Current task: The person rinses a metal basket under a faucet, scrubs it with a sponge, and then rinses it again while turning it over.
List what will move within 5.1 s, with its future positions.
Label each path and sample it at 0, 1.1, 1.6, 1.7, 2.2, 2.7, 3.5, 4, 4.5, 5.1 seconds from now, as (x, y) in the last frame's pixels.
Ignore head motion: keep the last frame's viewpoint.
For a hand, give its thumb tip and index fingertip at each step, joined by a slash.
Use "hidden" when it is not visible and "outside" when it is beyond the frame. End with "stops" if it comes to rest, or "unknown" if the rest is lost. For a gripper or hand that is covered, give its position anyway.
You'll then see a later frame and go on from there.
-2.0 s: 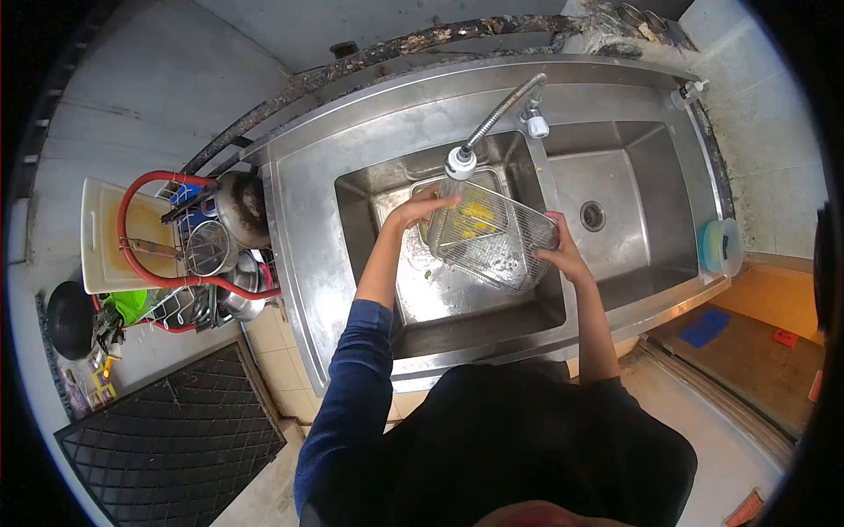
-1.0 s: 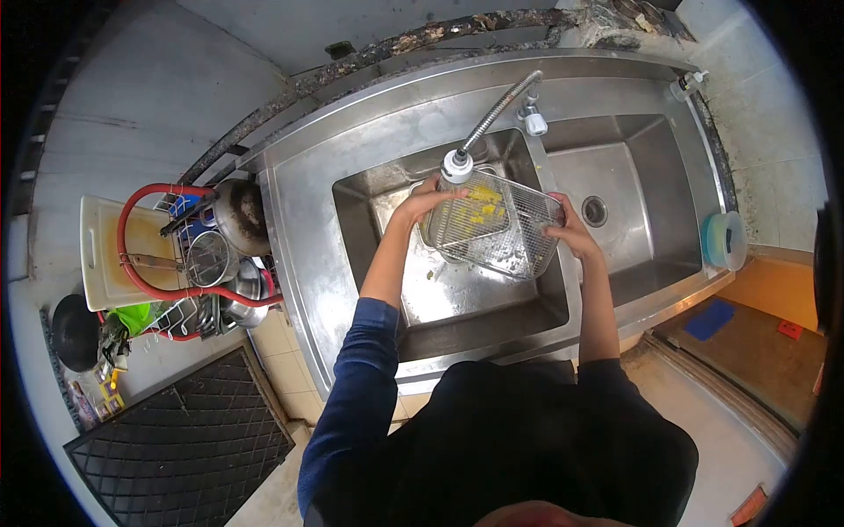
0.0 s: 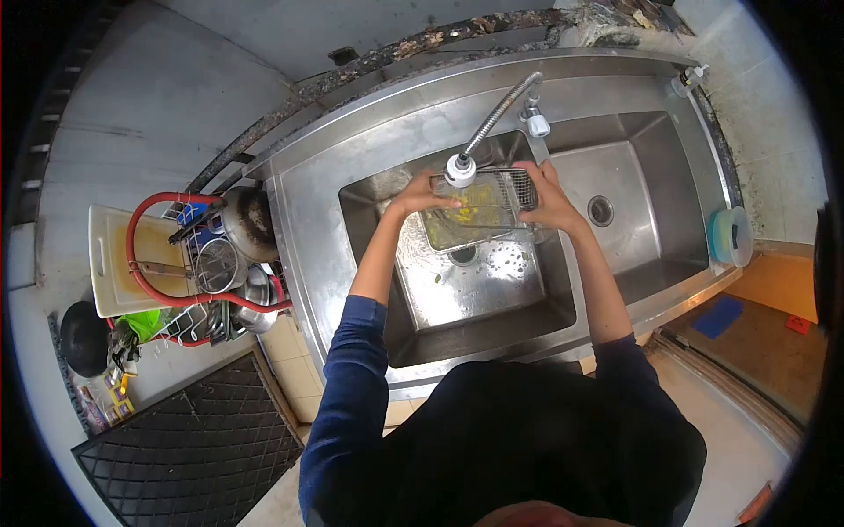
rectangular wire mesh basket: (491, 206) (496, 206) (502, 207) (502, 208) (490, 215) (495, 195) (496, 186) (497, 182) (501, 179) (504, 171)
left hand: (458, 205)/(435, 175) (470, 201)/(465, 168) (454, 203)/(471, 165) (455, 202)/(470, 163) (450, 203)/(460, 185) (439, 199)/(441, 189) (442, 195)/(457, 182) (445, 192)/(462, 185) (445, 187)/(463, 183) (456, 178)/(459, 179)
right hand: (523, 217)/(515, 170) (530, 212)/(528, 169) (541, 214)/(538, 171) (542, 212)/(537, 169) (531, 197)/(527, 157) (559, 185)/(547, 180) (528, 177)/(540, 173) (530, 173)/(543, 169) (534, 171)/(545, 168) (526, 170)/(553, 162)

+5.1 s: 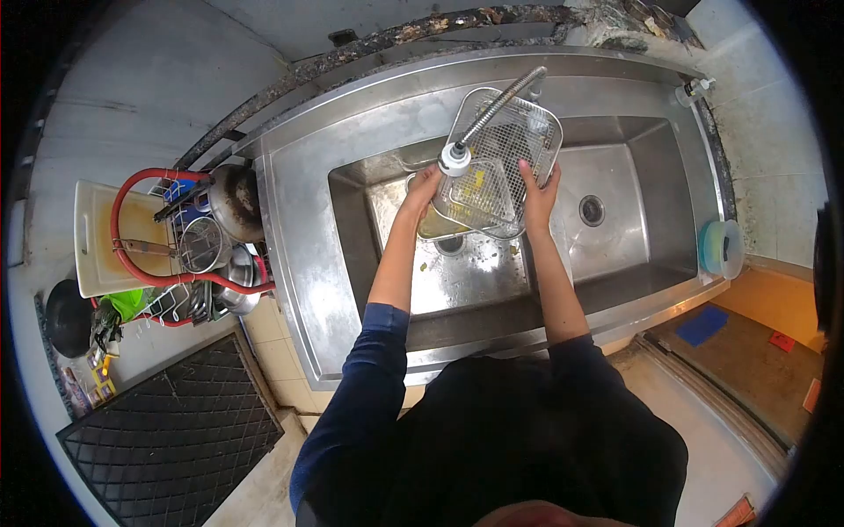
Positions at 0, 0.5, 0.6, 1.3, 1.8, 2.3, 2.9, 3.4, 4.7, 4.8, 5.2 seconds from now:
rectangular wire mesh basket: (500, 163) (491, 168) (492, 171) (499, 181) (488, 182) (478, 178) (471, 170) (477, 174) (489, 188) stops
left hand: (450, 166)/(452, 168) (458, 193)/(438, 170) (458, 192)/(438, 174) (465, 188)/(453, 174) (453, 186)/(446, 178) (452, 193)/(440, 177) (456, 185)/(434, 173) (454, 209)/(428, 169) (460, 198)/(441, 179) (461, 194)/(438, 177) (453, 189)/(438, 178)
right hand: (523, 164)/(550, 158) (507, 170)/(541, 154) (507, 176)/(541, 157) (519, 182)/(550, 174) (505, 184)/(538, 176) (492, 181)/(527, 170) (484, 169)/(523, 161) (497, 169)/(530, 164) (512, 192)/(541, 180) (509, 191)/(540, 180) (504, 189)/(536, 177)

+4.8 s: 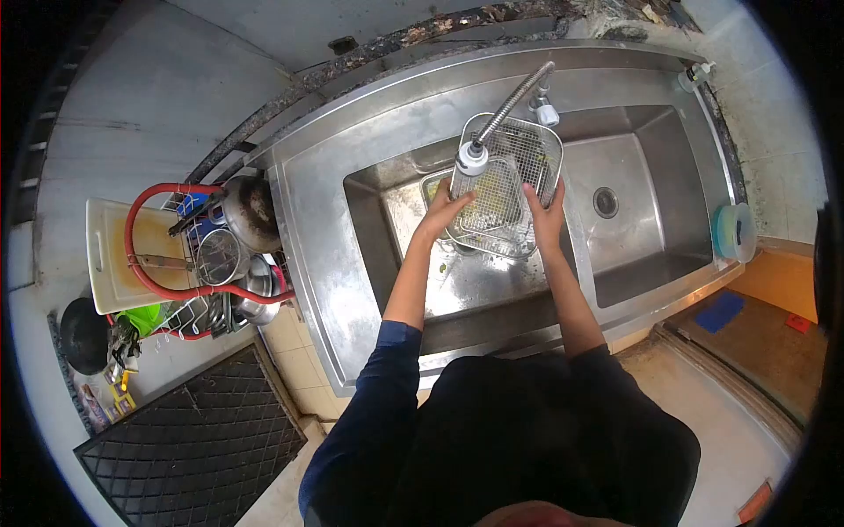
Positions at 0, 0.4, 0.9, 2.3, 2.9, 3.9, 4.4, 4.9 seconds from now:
rectangular wire mesh basket: (504, 184) (501, 183) (505, 213) (482, 214) (481, 197) (467, 189) (494, 179) (497, 170)
left hand: (479, 192)/(454, 177) (471, 188)/(454, 178) (469, 181)/(457, 182) (463, 179)/(450, 153) (482, 189)/(465, 141) (413, 173)/(417, 165) (451, 166)/(445, 150) (452, 169)/(444, 147)
right hand: (526, 187)/(555, 174) (521, 185)/(551, 172) (516, 223)/(555, 197) (488, 222)/(522, 186) (485, 206)/(517, 167) unknown

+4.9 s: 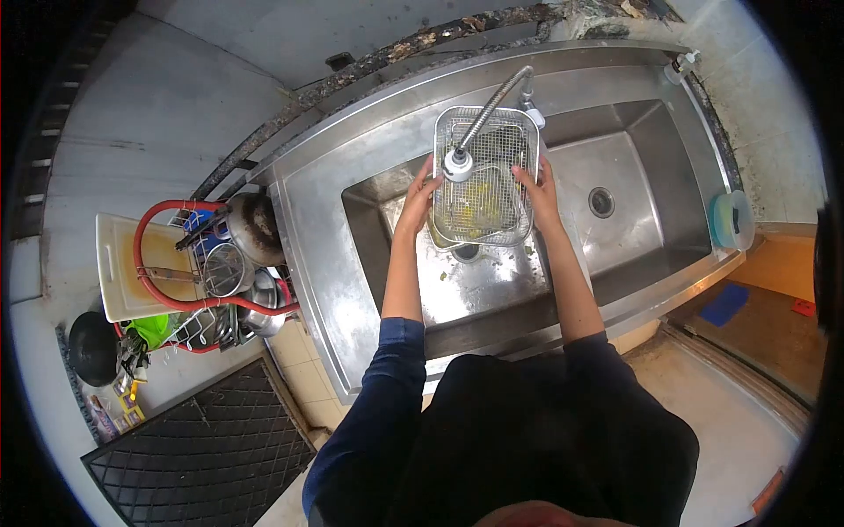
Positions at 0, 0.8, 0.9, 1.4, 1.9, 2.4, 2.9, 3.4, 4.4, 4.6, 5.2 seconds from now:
rectangular wire mesh basket: (485, 175) (494, 182) (495, 183) (501, 182) (498, 177) (496, 177) (492, 180) (456, 173) (436, 177) (433, 178) (429, 178)
left hand: (442, 177)/(433, 157) (460, 194)/(446, 158) (460, 195)/(447, 158) (458, 201)/(457, 167) (455, 195)/(446, 151) (456, 187)/(439, 149) (447, 184)/(456, 179) (422, 193)/(404, 189) (425, 208)/(384, 202) (420, 210)/(376, 203) (427, 214)/(378, 206)
right hand: (515, 170)/(533, 156) (526, 179)/(544, 168) (526, 181)/(544, 170) (539, 176)/(550, 172) (535, 174)/(551, 170) (534, 175)/(551, 171) (534, 175)/(543, 174) (485, 166)/(501, 152) (469, 187)/(490, 153) (467, 191)/(487, 153) (462, 195)/(481, 164)

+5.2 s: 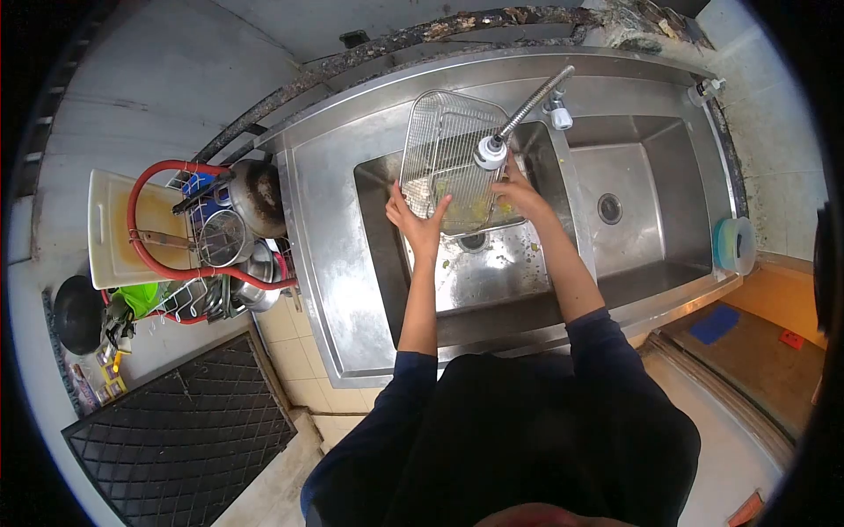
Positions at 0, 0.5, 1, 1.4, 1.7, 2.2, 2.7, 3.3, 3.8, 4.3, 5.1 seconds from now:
rectangular wire mesh basket: (454, 162) (455, 214) (473, 195) (486, 196) (487, 200) (497, 197) (556, 230) (628, 265) (664, 264) (695, 256) (567, 268)
yellow-green sponge: hidden hidden hidden hidden hidden hidden (733, 244) (733, 244) (726, 251) (743, 245) (544, 245)
left hand: (448, 199)/(398, 185) (437, 254)/(429, 248) (465, 192)/(456, 179) (478, 171)/(472, 161) (483, 172)/(473, 163) (429, 189)/(428, 189) (499, 217)/(495, 196) (709, 238)/(712, 230) (727, 245)/(736, 240) (744, 248)/(746, 237) (539, 248)/(537, 244)
right hand: (486, 184)/(505, 156) (524, 156)/(488, 174) (532, 217)/(530, 160) (539, 229)/(550, 171) (536, 231)/(548, 174) (551, 234)/(562, 178) (604, 265)/(620, 225) (645, 277)/(654, 254) (671, 288)/(679, 267) (699, 286)/(707, 264) (606, 283)/(636, 232)

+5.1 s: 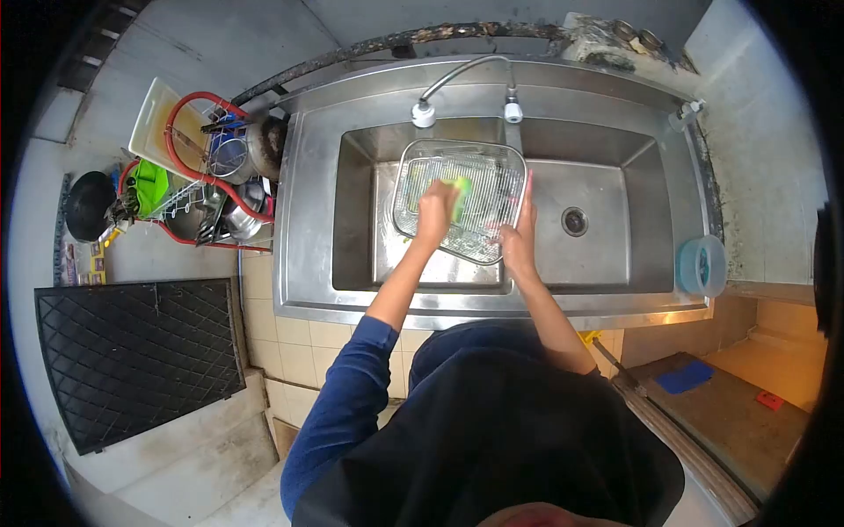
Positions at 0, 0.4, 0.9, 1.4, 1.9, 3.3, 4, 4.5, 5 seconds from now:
rectangular wire mesh basket: (462, 199) (416, 183) (411, 182) (404, 203) (432, 200) (418, 203) (431, 189) (430, 187) (426, 196)
yellow-green sponge: (458, 192) (397, 151) (419, 169) (390, 164) (420, 207) (411, 213) (450, 221) (418, 184) (369, 164)
left hand: (453, 194)/(451, 190) (404, 165)/(404, 159) (419, 178)/(414, 168) (400, 174)/(392, 162) (417, 218)/(418, 205) (408, 220)/(402, 212) (439, 226)/(440, 217) (407, 191)/(408, 186) (364, 192)/(374, 185)
right hand: (505, 225)/(533, 175) (459, 218)/(481, 162) (448, 223)/(474, 168) (443, 241)/(470, 185) (465, 244)/(501, 197) (475, 248)/(487, 201) (478, 241)/(502, 198) (475, 236)/(506, 201) (472, 244)/(505, 206)

